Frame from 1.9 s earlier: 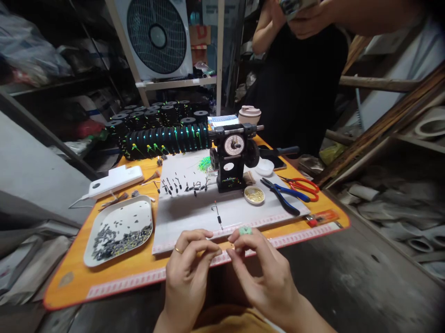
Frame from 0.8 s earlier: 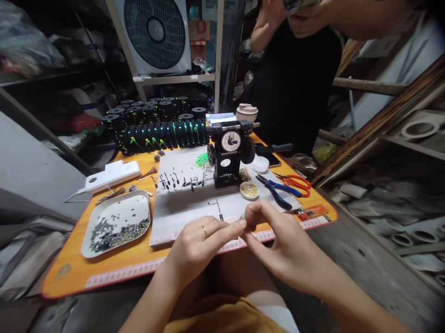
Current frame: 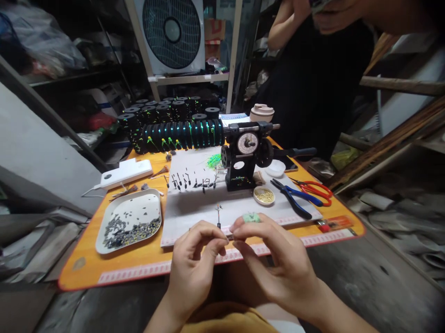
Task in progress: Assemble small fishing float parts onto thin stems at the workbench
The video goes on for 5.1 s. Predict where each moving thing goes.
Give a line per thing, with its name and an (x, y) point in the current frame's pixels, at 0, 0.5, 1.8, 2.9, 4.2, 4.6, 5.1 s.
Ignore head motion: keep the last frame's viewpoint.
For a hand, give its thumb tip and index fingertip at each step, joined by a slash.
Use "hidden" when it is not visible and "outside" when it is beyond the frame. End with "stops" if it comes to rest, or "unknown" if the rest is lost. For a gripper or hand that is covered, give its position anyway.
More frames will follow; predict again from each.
thin float rig with black sleeve: (219, 225) (219, 222) (226, 208) (218, 221) (217, 217) (214, 217) (208, 209)
left hand: (221, 236)/(227, 244) (222, 238)/(231, 245) (233, 231)/(238, 242) (219, 235)/(229, 243) (225, 228)/(228, 234) (224, 228)/(226, 233) (221, 228)/(229, 229)
right hand: (242, 244)/(236, 243) (236, 238)/(239, 244) (249, 236)/(248, 247) (249, 228)/(254, 224) (242, 227)/(239, 221) (231, 226)/(228, 231) (235, 227)/(230, 235)

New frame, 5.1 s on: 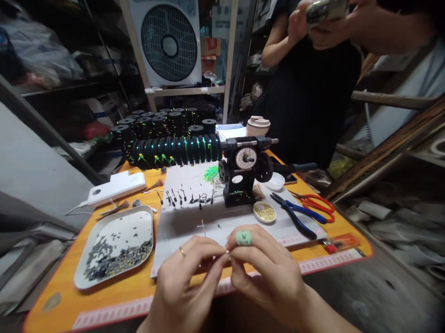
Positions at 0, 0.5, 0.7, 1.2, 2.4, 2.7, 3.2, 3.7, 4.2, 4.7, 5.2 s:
thin float rig with black sleeve: (204, 234) (213, 241) (217, 243) (213, 242) (216, 250) (213, 252) (214, 252) (215, 233) (219, 227) (225, 226) (228, 226)
left hand: (219, 257)/(228, 260) (215, 260)/(221, 270) (221, 262)/(219, 267) (223, 258)/(223, 265) (214, 271)/(218, 277) (215, 275)/(221, 283) (220, 275)/(222, 279) (206, 266)/(218, 262) (205, 257)/(209, 258) (207, 253)/(213, 256) (208, 254)/(213, 256)
right hand: (236, 257)/(230, 268) (229, 263)/(225, 270) (227, 263)/(221, 269) (231, 261)/(225, 261) (224, 270)/(220, 277) (224, 278)/(227, 290) (238, 274)/(225, 276) (234, 258)/(230, 267) (229, 253)/(226, 259) (234, 251)/(231, 256) (240, 252)/(237, 256)

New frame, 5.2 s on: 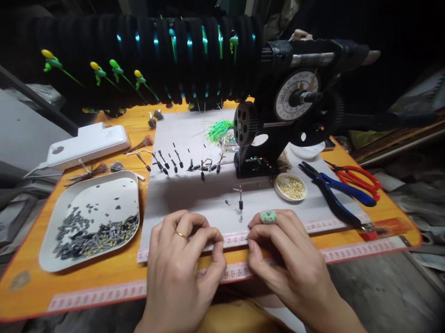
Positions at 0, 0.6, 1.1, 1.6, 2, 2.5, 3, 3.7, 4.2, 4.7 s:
thin float rig with black sleeve: (241, 204) (232, 208) (232, 207) (238, 213) (240, 217) (250, 223) (242, 228) (246, 226) (257, 230) (256, 233)
left hand: (211, 238)/(219, 242) (210, 240)/(218, 242) (211, 239)/(217, 244) (225, 261)/(233, 272) (254, 268)/(265, 251) (259, 268)/(268, 274) (262, 270)/(266, 274) (266, 273)/(268, 277) (274, 274)/(275, 284) (280, 277)/(272, 283)
right hand: (256, 238)/(252, 244) (260, 237)/(257, 244) (260, 238)/(257, 244) (265, 251)/(260, 258) (275, 261)/(269, 267) (280, 266)/(276, 273) (289, 271)/(281, 274) (287, 278)/(273, 268) (289, 275)/(285, 284) (292, 277)/(288, 290)

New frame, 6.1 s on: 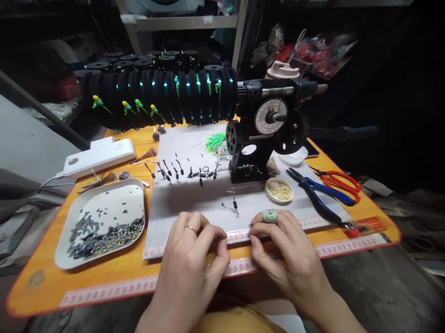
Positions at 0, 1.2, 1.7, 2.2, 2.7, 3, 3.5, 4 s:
left hand: (215, 236)/(224, 244) (206, 241)/(213, 246) (206, 240)/(213, 244) (208, 241)/(213, 245) (235, 245)/(242, 251) (234, 240)/(247, 241) (231, 244)/(242, 246) (210, 238)/(216, 247)

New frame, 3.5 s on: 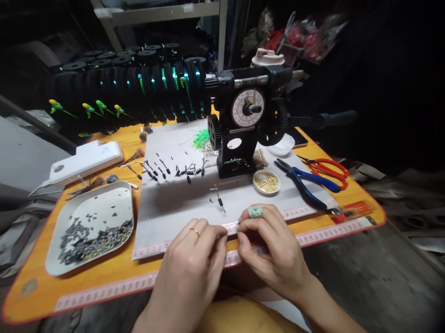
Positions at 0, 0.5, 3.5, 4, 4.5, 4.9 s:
red-handled cutters: (329, 169) (329, 169) (329, 169) (329, 169) (326, 166) (351, 301)
thin float rig with black sleeve: (220, 202) (219, 202) hidden hidden (228, 246) (227, 242)
left hand: (217, 239)/(227, 240) (197, 235)/(204, 243) unknown

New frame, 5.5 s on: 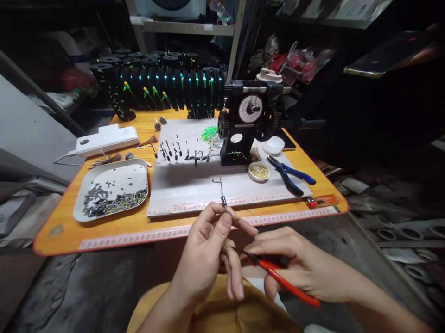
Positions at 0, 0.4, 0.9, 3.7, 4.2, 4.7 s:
red-handled cutters: (280, 275) (278, 272) (279, 270) (314, 166) stops
right hand: (251, 277)/(240, 273) (249, 274)/(236, 271) (252, 276)/(246, 276) (252, 265)/(250, 251) (207, 124)/(207, 118) (201, 132)/(204, 140)

